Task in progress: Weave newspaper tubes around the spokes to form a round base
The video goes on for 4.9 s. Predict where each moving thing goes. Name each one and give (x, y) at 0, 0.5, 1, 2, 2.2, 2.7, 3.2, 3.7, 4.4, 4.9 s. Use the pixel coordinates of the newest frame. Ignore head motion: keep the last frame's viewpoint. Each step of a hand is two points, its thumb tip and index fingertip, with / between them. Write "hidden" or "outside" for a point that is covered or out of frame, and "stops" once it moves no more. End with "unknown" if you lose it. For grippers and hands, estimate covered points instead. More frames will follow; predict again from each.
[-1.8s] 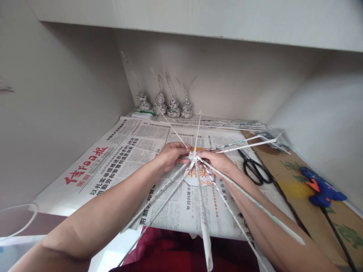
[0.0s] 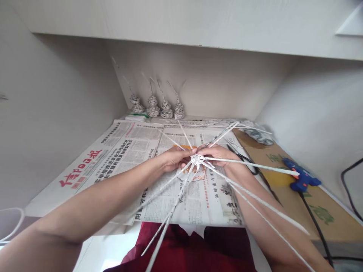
woven newspaper tube base with spokes: (196, 159) (193, 156) (191, 154) (188, 152) stops
left hand: (199, 151)/(199, 158) (193, 151)/(189, 151) (191, 151)/(187, 150) (189, 149)/(184, 148) (190, 149)/(185, 148) (189, 148)/(184, 148) (190, 148)/(186, 147) (191, 148)/(189, 145) stops
right hand: (198, 155)/(197, 157) (194, 150)/(196, 155) (193, 152)/(195, 153) (187, 147)/(191, 149) (188, 145)/(192, 149) (189, 145)/(193, 146) (190, 145)/(193, 145) (192, 145)/(194, 145) (192, 145)/(194, 144) (190, 145)/(193, 142)

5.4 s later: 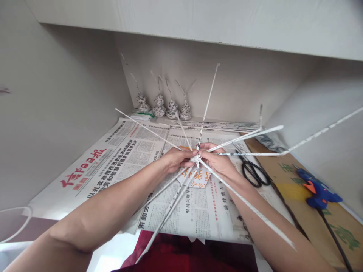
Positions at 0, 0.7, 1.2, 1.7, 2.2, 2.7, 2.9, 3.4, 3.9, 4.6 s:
woven newspaper tube base with spokes: (197, 158) (195, 156) (195, 157) (195, 158) (195, 155) (195, 155) (194, 154) (191, 151) (193, 153) (190, 154)
left hand: (198, 152)/(198, 154) (197, 151)/(192, 153) (194, 154)/(191, 148) (198, 156)/(195, 151) (196, 152)/(193, 150) (195, 152)/(193, 150) (194, 151)/(192, 149) (190, 147)/(188, 145) stops
right hand: (198, 151)/(200, 146) (197, 152)/(199, 148) (198, 154)/(196, 150) (196, 154)/(196, 149) (197, 153)/(197, 150) (197, 150)/(198, 151) (196, 151)/(198, 152) (194, 153)/(194, 143) (197, 155)/(195, 153) (192, 154)/(193, 155)

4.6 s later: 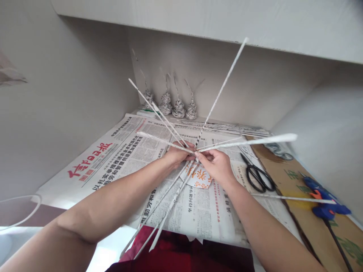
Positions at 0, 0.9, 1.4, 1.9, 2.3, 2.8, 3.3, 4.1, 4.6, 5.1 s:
left hand: (196, 149)/(194, 147) (201, 151)/(194, 146) (202, 152)/(194, 147) (202, 153)/(195, 148) (204, 154)/(200, 150) (203, 153)/(197, 148) (202, 152)/(197, 149) (201, 155)/(199, 150) stops

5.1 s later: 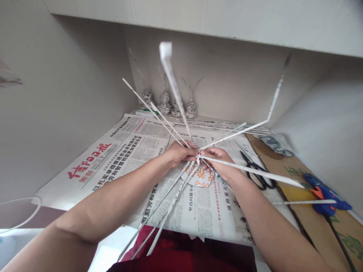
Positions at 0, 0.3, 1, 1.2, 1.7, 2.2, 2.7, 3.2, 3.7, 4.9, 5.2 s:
woven newspaper tube base with spokes: (199, 156) (198, 156) (197, 153) (196, 152) (194, 153) (195, 154) (197, 155) (198, 156) (197, 157) (183, 136) (192, 144)
left hand: (201, 154)/(198, 150) (202, 155)/(198, 150) (197, 151)/(196, 147) (196, 149)/(194, 146) (198, 149)/(194, 145) (198, 151)/(196, 146) (201, 153)/(196, 148) (200, 152)/(193, 148) (200, 153)/(196, 149) (181, 133)/(180, 133) (192, 141)/(189, 142)
right hand: (200, 151)/(202, 156) (199, 154)/(203, 155) (202, 152)/(206, 154) (201, 153)/(203, 155) (199, 159)/(196, 162) (200, 157)/(196, 158) (199, 158)/(200, 156) (201, 155)/(203, 155) (199, 156)/(201, 156) (204, 148)/(204, 151) (201, 146)/(198, 150)

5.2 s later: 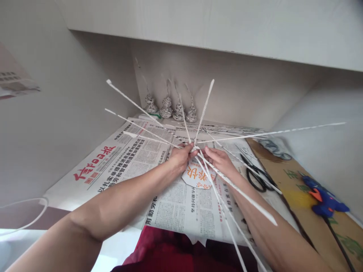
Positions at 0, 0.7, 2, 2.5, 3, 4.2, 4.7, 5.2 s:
woven newspaper tube base with spokes: (195, 147) (203, 154) (204, 164) (202, 160) (203, 159) (204, 159) (203, 160) (205, 162)
left hand: (194, 144)/(192, 146) (204, 154)/(203, 152) (208, 158)/(200, 157) (207, 156)/(200, 154) (207, 156)/(201, 155) (206, 154)/(203, 151) (206, 155)/(205, 152) (208, 157)/(208, 155)
right hand: (204, 149)/(200, 153) (206, 148)/(205, 153) (214, 140)/(213, 136) (203, 152)/(204, 155) (205, 155)/(208, 156) (205, 153)/(208, 159) (206, 152)/(206, 159) (210, 148)/(208, 157)

